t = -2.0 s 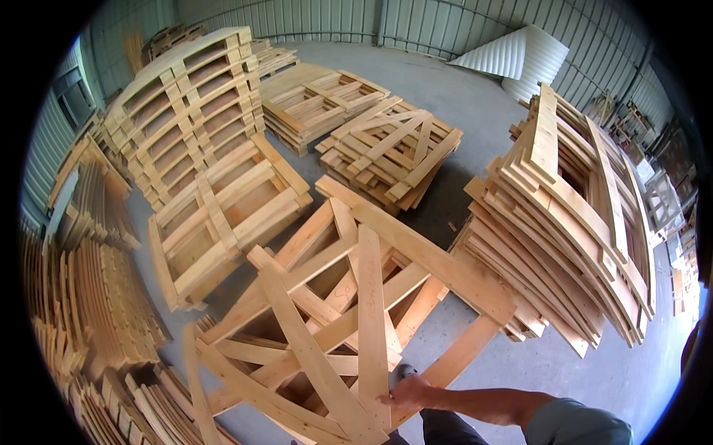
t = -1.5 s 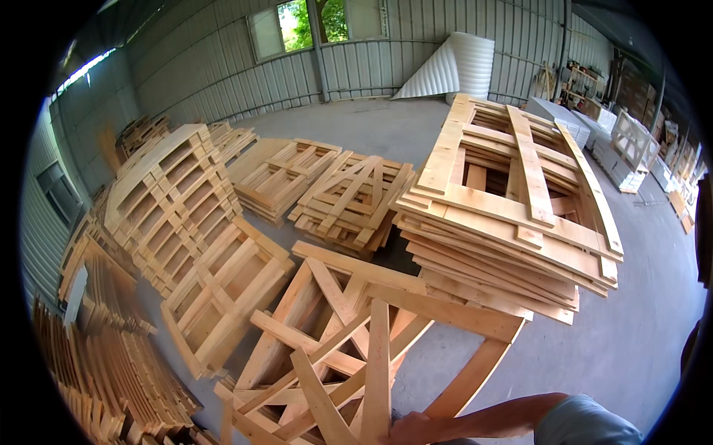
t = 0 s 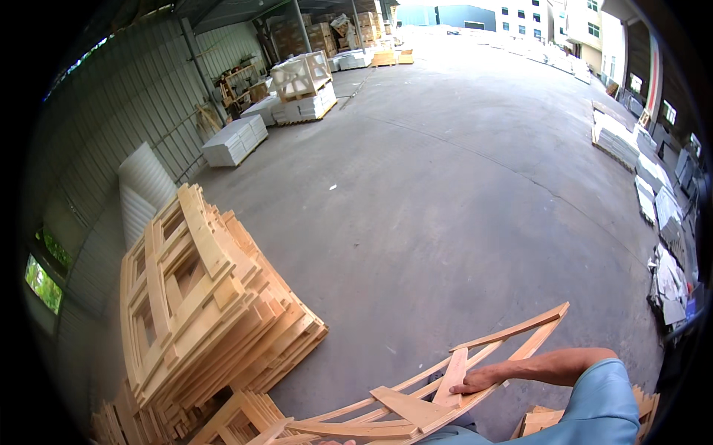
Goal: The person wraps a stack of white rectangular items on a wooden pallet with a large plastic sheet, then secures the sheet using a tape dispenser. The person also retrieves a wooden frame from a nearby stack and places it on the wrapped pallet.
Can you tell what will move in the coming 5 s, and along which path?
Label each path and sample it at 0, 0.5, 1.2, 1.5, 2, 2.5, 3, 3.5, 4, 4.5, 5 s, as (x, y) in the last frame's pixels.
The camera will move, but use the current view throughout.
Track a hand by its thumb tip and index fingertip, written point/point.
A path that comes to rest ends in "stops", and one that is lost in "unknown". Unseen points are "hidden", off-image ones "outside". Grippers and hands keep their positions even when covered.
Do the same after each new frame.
cross-braced wooden frame: (414, 398) (470, 331) (469, 277) (473, 246) (446, 181) (418, 136) (409, 114) (401, 103) hidden hidden hidden
left hand: (354, 442)/outside (451, 351)/(441, 361) (457, 289)/(454, 292) (463, 251)/(463, 254) (363, 178)/(365, 182) (345, 179)/(347, 182) (352, 146)/(353, 150) (350, 132)/(350, 135) (354, 104)/(355, 106) (354, 99)/(355, 101) (349, 86)/(350, 88)
right hand: (452, 389)/(466, 393) (526, 325)/(533, 332) (458, 284)/(455, 290) (462, 247)/(457, 256) (456, 181)/(454, 191) (423, 136)/(423, 142) (411, 113)/(411, 117) (405, 101)/(405, 104) unknown

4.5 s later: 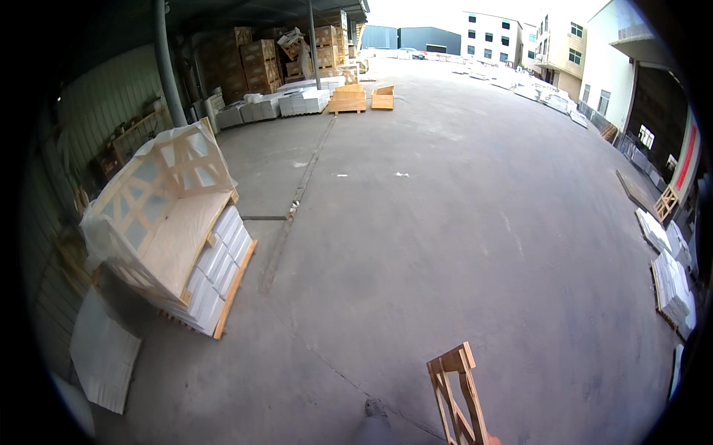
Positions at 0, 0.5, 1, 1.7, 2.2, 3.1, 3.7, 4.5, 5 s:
cross-braced wooden frame: hidden hidden hidden (313, 171) (288, 148) (246, 126) (220, 124) (225, 128) (218, 129)
left hand: outside (276, 318)/(279, 322) (278, 279)/(281, 284) (261, 205)/(262, 207) (251, 183)/(252, 184) (221, 172)/(222, 173) (199, 168)/(201, 170) (203, 145)/(210, 148) (197, 137)/(201, 138)

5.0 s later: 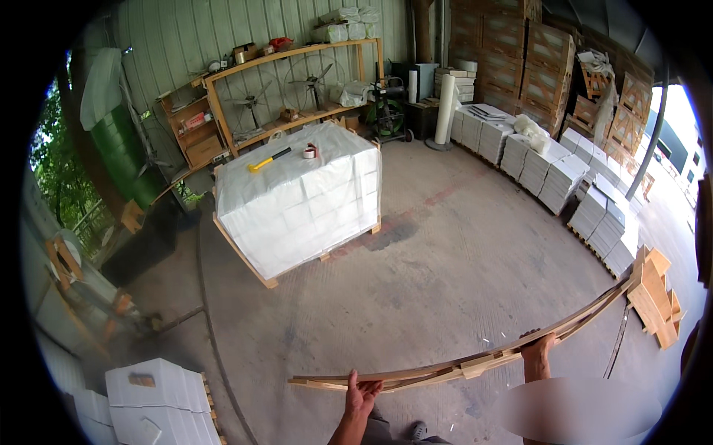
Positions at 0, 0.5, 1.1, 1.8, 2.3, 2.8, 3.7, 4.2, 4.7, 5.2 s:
cross-braced wooden frame: (462, 364) (397, 316) (344, 252) (328, 228) (326, 226) (298, 230) (298, 230) (298, 230) hidden hidden
left hand: (352, 372)/(370, 376) (289, 302)/(304, 310) (248, 249)/(261, 257) (254, 230)/(261, 233) (256, 219)/(262, 227) (292, 261)/(292, 268) (245, 340)/(253, 342) (202, 338)/(209, 341) (182, 347)/(186, 345) (151, 323)/(156, 322)
right hand: (553, 330)/(540, 331) (484, 286)/(474, 290) (388, 211)/(381, 213) (356, 195)/(346, 197) (352, 197)/(344, 201) (351, 218)/(350, 223) (236, 261)/(240, 265) (195, 265)/(198, 268) (162, 275)/(166, 276) (153, 284)/(153, 287)

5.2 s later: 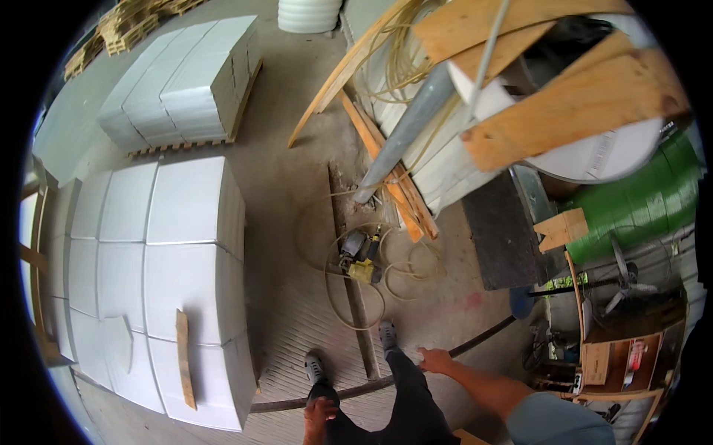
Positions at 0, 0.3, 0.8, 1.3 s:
yellow and gray pneumatic nail gun with hose: (359, 257) (359, 257) (361, 256) (335, 309)
left hand: (322, 399)/(326, 399) (359, 378)/(365, 379) (351, 369)/(362, 369) (350, 382)/(356, 382)
right hand: (422, 365)/(420, 352) (390, 291)/(380, 281) (369, 260)/(364, 256) (345, 314)/(347, 312)

